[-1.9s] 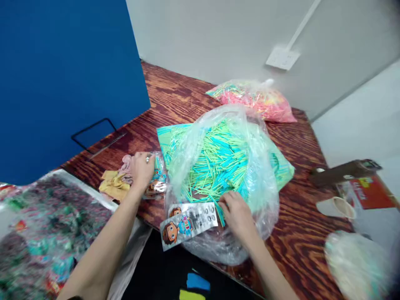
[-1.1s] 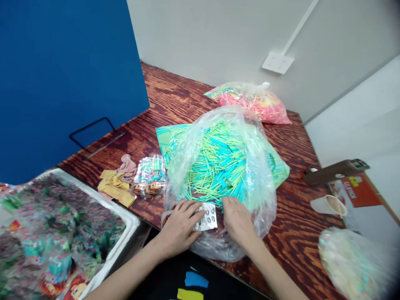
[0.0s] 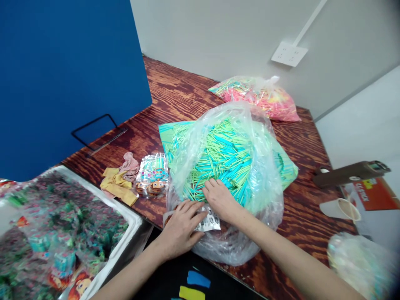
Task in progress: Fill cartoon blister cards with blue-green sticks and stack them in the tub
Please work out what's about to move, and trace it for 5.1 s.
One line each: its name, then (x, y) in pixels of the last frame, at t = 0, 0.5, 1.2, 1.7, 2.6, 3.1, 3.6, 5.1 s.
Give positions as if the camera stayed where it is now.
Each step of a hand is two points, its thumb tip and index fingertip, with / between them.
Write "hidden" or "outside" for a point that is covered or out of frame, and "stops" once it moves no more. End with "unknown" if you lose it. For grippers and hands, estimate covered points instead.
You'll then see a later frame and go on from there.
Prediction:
cartoon foil pouch: (198, 221) (198, 221) (198, 221) (198, 221) (198, 221) (201, 225) (205, 227) (202, 221)
bunch of blue-green sticks: hidden (219, 173) (217, 198) (215, 203) (206, 222) (214, 213) (213, 214) (225, 210)
left hand: (201, 231)/(210, 215) (203, 231)/(210, 214) (226, 212)/(220, 225) (208, 192)/(205, 206) (210, 194)/(217, 195) (197, 215)/(204, 209) (202, 218)/(207, 197) (195, 197)/(196, 204)
right hand: (207, 195)/(206, 194) (216, 175)/(217, 181) (213, 182)/(213, 184) (213, 192)/(212, 194) (200, 215)/(200, 214) (208, 213)/(202, 213) (207, 213)/(202, 209) (220, 208)/(213, 206)

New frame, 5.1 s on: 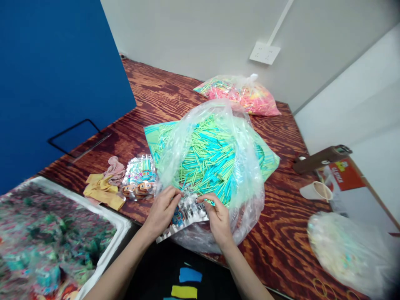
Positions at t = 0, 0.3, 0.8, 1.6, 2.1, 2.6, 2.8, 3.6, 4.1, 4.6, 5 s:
cartoon foil pouch: (184, 214) (183, 213) (180, 214) (184, 214) (183, 213) (181, 215) (177, 221) (143, 169) (139, 176) stops
bunch of blue-green sticks: (210, 203) (210, 201) (204, 185) (196, 183) (185, 201) (182, 208) hidden hidden hidden hidden hidden
left hand: (181, 194)/(183, 200) (180, 194)/(183, 199) (178, 194)/(181, 198) (183, 198)/(185, 196) (184, 199)/(186, 196) (185, 203)/(185, 197) (185, 212)/(190, 208) (150, 167)/(148, 160) (177, 199)/(182, 201) stops
right hand: (206, 201)/(199, 200) (205, 200)/(199, 201) (203, 185)/(200, 189) (195, 175)/(193, 175) (196, 190)/(188, 189) (193, 202)/(185, 201) (188, 211)/(172, 203) (201, 185)/(197, 189) (198, 180)/(193, 178) (192, 177)/(190, 177) (196, 176)/(194, 178)

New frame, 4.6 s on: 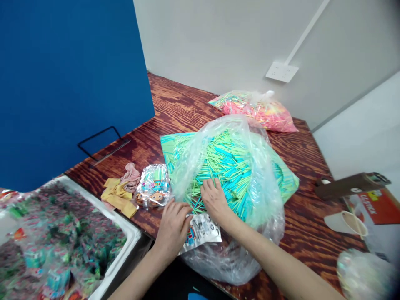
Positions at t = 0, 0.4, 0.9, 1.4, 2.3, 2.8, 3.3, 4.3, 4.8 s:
cartoon foil pouch: (196, 232) (196, 232) (196, 232) (196, 232) (196, 232) (196, 232) (196, 232) (219, 240) (210, 240)
bunch of blue-green sticks: hidden hidden (225, 171) (207, 211) (209, 218) (213, 219) (213, 223) outside outside
single pale green stick: hidden hidden hidden hidden hidden (199, 203) (207, 235) outside hidden
left hand: (190, 215)/(194, 213) (188, 216)/(192, 215) (191, 205)/(195, 202) (210, 187)/(213, 187) (202, 196)/(202, 187) (194, 189)/(194, 185) (211, 214)/(216, 210) (231, 233)/(230, 222) (216, 233)/(215, 221)
right hand: (205, 192)/(202, 190) (210, 191)/(207, 193) (219, 173)/(220, 180) (203, 209)/(201, 208) (206, 209)/(204, 209) (207, 218)/(205, 221) (207, 221)/(202, 224) outside outside

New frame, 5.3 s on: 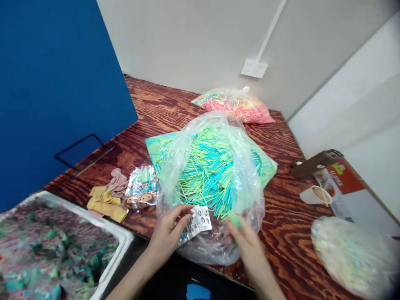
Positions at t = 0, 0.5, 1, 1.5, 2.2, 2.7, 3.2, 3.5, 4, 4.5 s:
cartoon foil pouch: (191, 224) (179, 225) (179, 229) (188, 227) (191, 223) (189, 222) (186, 224) stops
bunch of blue-green sticks: hidden hidden hidden (200, 215) (212, 211) (212, 210) (209, 211) stops
left hand: (187, 212)/(191, 207) (201, 231)/(202, 205) (198, 224)/(206, 204) (186, 216)/(189, 210) (188, 208)/(188, 211) (183, 207)/(186, 208) (178, 203)/(181, 204) (179, 205)/(183, 206) stops

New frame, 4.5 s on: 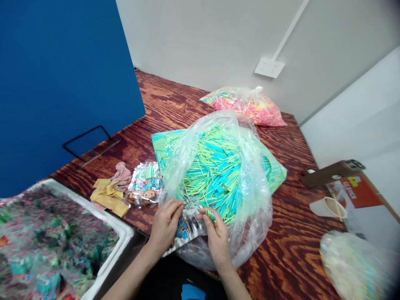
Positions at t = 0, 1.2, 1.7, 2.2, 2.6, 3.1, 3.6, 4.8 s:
cartoon foil pouch: (188, 226) (186, 228) (186, 228) (179, 233) (149, 182) (145, 184) stops
bunch of blue-green sticks: (210, 216) (200, 195) (187, 217) hidden hidden hidden hidden hidden
left hand: (183, 207)/(187, 208) (184, 212)/(188, 211) (185, 214)/(188, 210) (179, 213)/(181, 210) (152, 169)/(148, 169) (140, 178)/(138, 173) (142, 182)/(142, 177) (194, 176)/(197, 173)
right hand: (205, 215)/(200, 212) (197, 194)/(193, 195) (194, 210)/(188, 209) (197, 215)/(190, 207) (207, 199)/(201, 199) (200, 192)/(197, 192) (199, 190)/(195, 190) (209, 202)/(205, 201)

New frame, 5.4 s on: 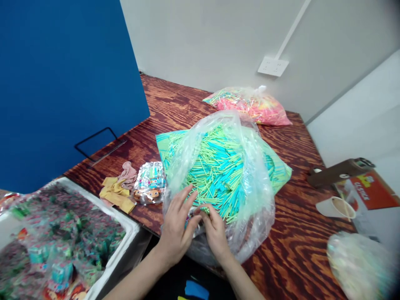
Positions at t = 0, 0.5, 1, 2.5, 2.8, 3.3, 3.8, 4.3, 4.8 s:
cartoon foil pouch: (196, 227) (199, 222) (197, 221) (190, 226) (189, 226) (199, 222) (200, 223) (202, 222) (204, 226)
bunch of blue-green sticks: (205, 210) (215, 208) (218, 208) (209, 186) (211, 180) (219, 186) (213, 193) (214, 196) (217, 200)
left hand: (197, 216)/(201, 196) (196, 213)/(195, 211) (191, 207)/(192, 214) (179, 199)/(181, 202) (180, 202)/(184, 205) (196, 210)/(199, 214) (196, 209)/(199, 209) (202, 202)/(202, 204) (202, 204)/(201, 214)
right hand: (201, 212)/(197, 211) (210, 207)/(206, 206) (212, 207)/(207, 207) (211, 193)/(204, 192) (209, 187)/(205, 190) (213, 181)/(212, 179) (208, 191)/(203, 195) (213, 191)/(210, 190) (218, 195)/(221, 194)

